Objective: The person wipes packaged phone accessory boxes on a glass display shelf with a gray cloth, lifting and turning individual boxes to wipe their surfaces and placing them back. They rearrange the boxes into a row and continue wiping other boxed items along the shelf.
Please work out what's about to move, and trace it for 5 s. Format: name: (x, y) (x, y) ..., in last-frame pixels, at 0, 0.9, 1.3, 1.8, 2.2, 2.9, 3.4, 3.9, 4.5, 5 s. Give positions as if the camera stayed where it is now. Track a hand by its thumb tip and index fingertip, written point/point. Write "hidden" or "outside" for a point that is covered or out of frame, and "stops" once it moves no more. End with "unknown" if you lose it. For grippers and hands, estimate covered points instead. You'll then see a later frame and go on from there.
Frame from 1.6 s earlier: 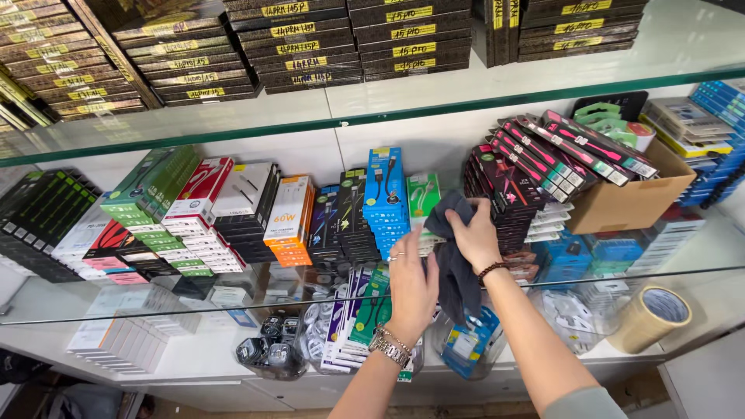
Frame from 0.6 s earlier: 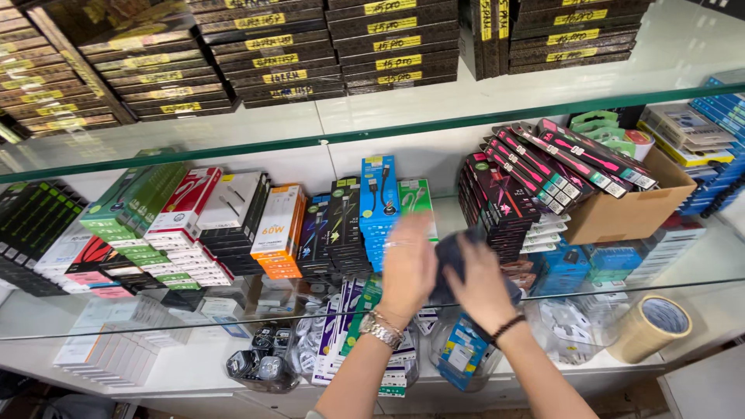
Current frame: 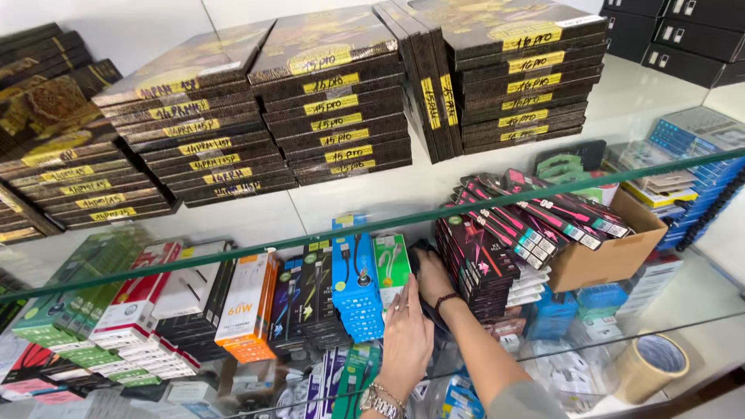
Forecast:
gray cloth: (421, 256) (471, 328) (431, 291) (403, 289) stops
bunch of black and pink cable boxes: (536, 215) (536, 215) (536, 215) (545, 204) (518, 208) (508, 201) (532, 230) (376, 347) (288, 366) (281, 373)
left hand: (422, 316)/(407, 275) (449, 284)/(450, 275) (383, 308)/(367, 285) (393, 266)/(377, 245) (496, 236)/(487, 229) (563, 201)/(469, 222) (545, 269)/(484, 226) (370, 354)/(340, 345) (277, 350)/(297, 394) (471, 307)/(433, 276)
right hand: (416, 267)/(409, 238) (474, 316)/(480, 274) (429, 271)/(436, 225) (489, 219)/(494, 198) (572, 235)/(573, 192) (549, 201)/(545, 188) (565, 225)/(537, 220) (386, 366)/(365, 313) (340, 347)/(347, 326) (528, 252)/(524, 263)

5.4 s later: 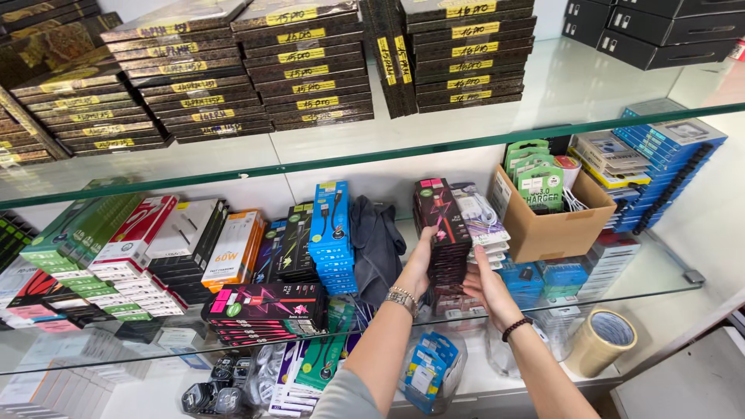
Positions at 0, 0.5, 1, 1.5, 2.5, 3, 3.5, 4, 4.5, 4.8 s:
gray cloth: (376, 247) (376, 247) (376, 247) (376, 247) (372, 251) (434, 224) (407, 241) (410, 249) (418, 257) (418, 257)
stack of black and pink cable boxes: (442, 227) (441, 238) (279, 273) (112, 322) (136, 308) stops
stack of purple and white charger packs: (481, 223) (481, 223) (481, 223) (481, 223) (481, 223) (481, 223) (481, 223) (481, 223) (473, 230) (471, 238)
left hand: (438, 216)/(463, 228) (445, 243)/(442, 249) (304, 305)/(266, 287) (111, 315)/(141, 317) (265, 272)/(195, 258) (392, 281)/(379, 247) (399, 279)/(385, 249) (403, 261)/(387, 244) (464, 206)/(456, 218) (471, 212)/(462, 218)
right hand: (479, 242)/(459, 259) (465, 269)/(457, 260) (339, 307)/(325, 262) (149, 299)/(166, 303) (365, 241)/(386, 206) (460, 235)/(462, 217) (395, 235)/(397, 211) (411, 258)/(406, 230) (509, 251)/(496, 252) (506, 240)/(488, 255)

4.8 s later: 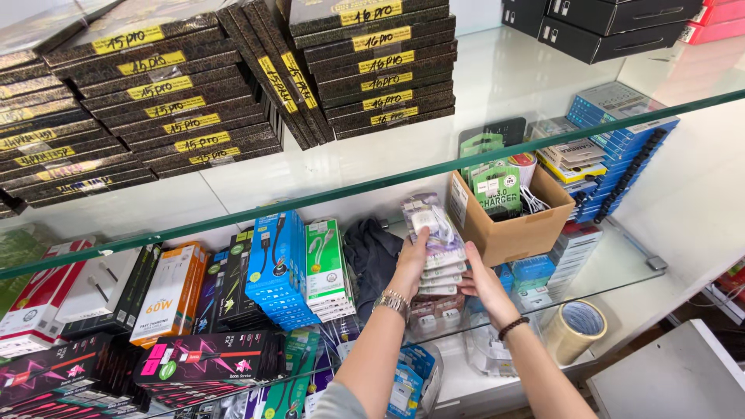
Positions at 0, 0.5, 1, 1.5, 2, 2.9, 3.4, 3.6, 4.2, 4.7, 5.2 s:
gray cloth: (370, 262) (370, 262) (370, 262) (370, 262) (370, 262) (412, 246) (417, 250) (430, 272) (384, 301) (346, 371) (337, 382)
stack of purple and white charger packs: (434, 242) (453, 276) (546, 319) (601, 262) (583, 251) stops
left hand: (430, 218)/(423, 222) (450, 276)/(418, 267) (548, 321)/(518, 296) (575, 249)/(561, 256) (529, 287)/(520, 269) (407, 289)/(390, 259) (406, 283)/(389, 259) (401, 288)/(390, 264) (326, 331)/(317, 308) (226, 360)/(180, 348) (175, 378)/(119, 392)
right hand: (470, 241)/(455, 256) (490, 279)/(468, 281) (593, 339)/(558, 330) (631, 268)/(633, 279) (629, 285)/(645, 285) (415, 227)/(414, 208) (414, 230)/(421, 206) (428, 270)/(430, 246) (375, 289)/(381, 270) (358, 326)/(365, 326) (363, 331)/(357, 320)

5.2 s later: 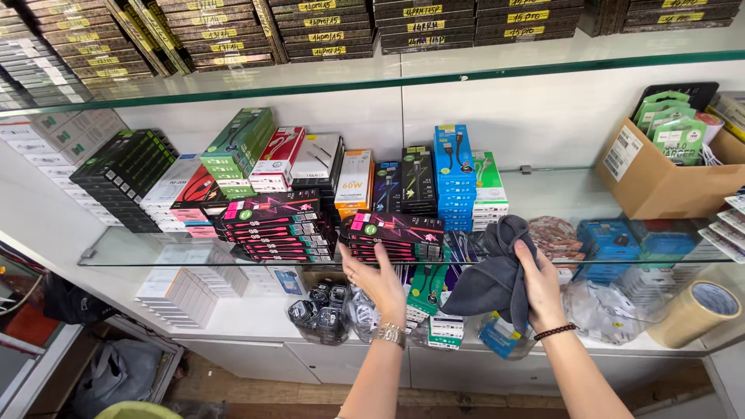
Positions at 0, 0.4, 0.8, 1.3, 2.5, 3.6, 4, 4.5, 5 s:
gray cloth: (495, 277) (491, 273) (464, 256) (571, 252) (609, 221) stops
black and pink cable box: (392, 226) (395, 232) (433, 230) (508, 268) (545, 184) (529, 190) (550, 167) (547, 177) (525, 184)
left hand: (377, 236)/(330, 238) (392, 228)/(361, 237) (421, 243)/(429, 232) (504, 272)/(498, 256) (520, 190)/(494, 162) (498, 209)/(489, 191) (508, 200)/(498, 175) (496, 220)/(499, 211) (497, 220)/(497, 211)
right hand: (521, 244)/(509, 240) (522, 244)/(503, 241) (459, 267)/(468, 231) (549, 224)/(549, 211) (534, 209)/(538, 189) (501, 236)/(510, 208) (522, 213)/(535, 188) (519, 224)/(528, 197) (501, 234)/(499, 209)

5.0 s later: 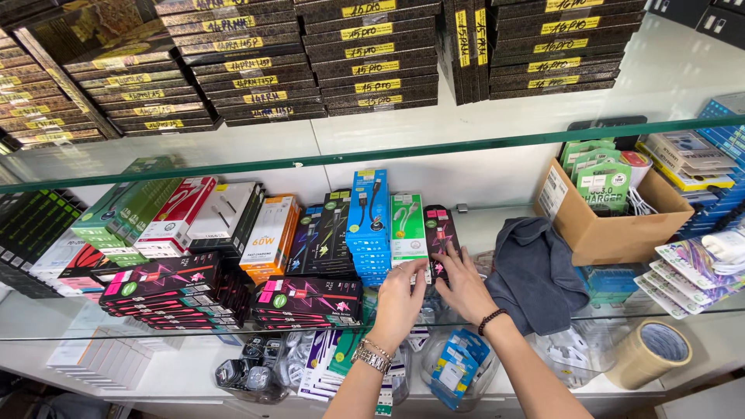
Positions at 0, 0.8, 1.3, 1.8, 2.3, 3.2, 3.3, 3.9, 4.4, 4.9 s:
gray cloth: (533, 274) (514, 290) (374, 343) (451, 320) (430, 387) (549, 294) (559, 298) (570, 301) stops
black and pink cable box: (441, 239) (434, 252) (434, 252) (434, 252) (434, 252) hidden hidden (451, 249) (484, 245) (486, 249)
black and pink cable box: hidden (307, 294) (330, 310) (408, 313) (418, 281) (446, 240) (446, 240) (449, 240) (484, 235) (486, 234)
left hand: (421, 273)/(422, 262) (336, 293)/(276, 298) (321, 313)/(319, 302) (398, 347)/(392, 336) (405, 288)/(401, 278) (450, 296)/(436, 282) (454, 294)/(427, 274) (453, 270)/(436, 256) (474, 265)/(466, 250) (456, 292)/(458, 279)
right hand: (436, 281)/(434, 252) (527, 263)/(533, 259) (369, 321)/(391, 292) (458, 279)/(454, 259) (445, 339)/(452, 322) (530, 277)/(550, 245) (525, 267)/(546, 244) (461, 257)/(468, 243) (493, 254)/(509, 240) (525, 281)/(546, 258)

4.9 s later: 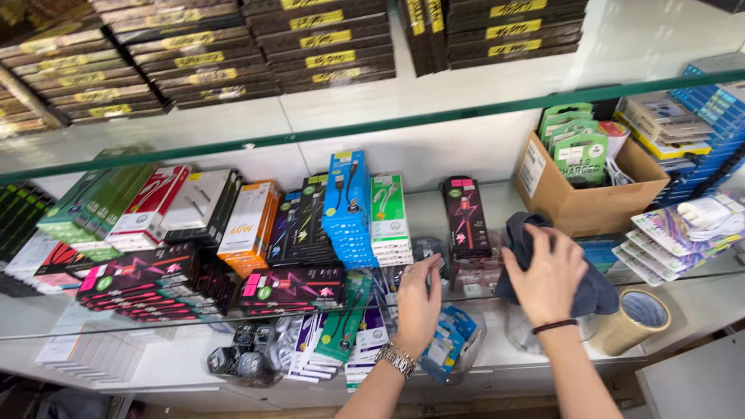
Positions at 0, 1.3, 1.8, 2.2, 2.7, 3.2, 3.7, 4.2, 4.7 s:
gray cloth: (553, 270) (454, 355) (493, 333) (481, 356) (531, 252) (531, 252) (531, 252) (529, 258) (536, 282)
teal green cable box: (343, 320) (435, 371) (458, 357) (431, 283) (440, 245) (421, 222) stops
left hand: (437, 270)/(438, 258) (411, 361)/(421, 357) (444, 380)/(443, 347) (421, 284)/(414, 262) (436, 244)/(409, 214) (405, 245)/(402, 224) (405, 242)/(403, 225) (404, 269)/(405, 256) (397, 356)/(392, 311)
right hand: (505, 257)/(525, 233) (432, 356)/(469, 334) (498, 308)/(494, 293) (480, 319)/(487, 315) (442, 307)/(453, 245) (420, 260)/(421, 232) (444, 245)/(471, 201) (484, 227)/(512, 199) (558, 283)/(591, 267)

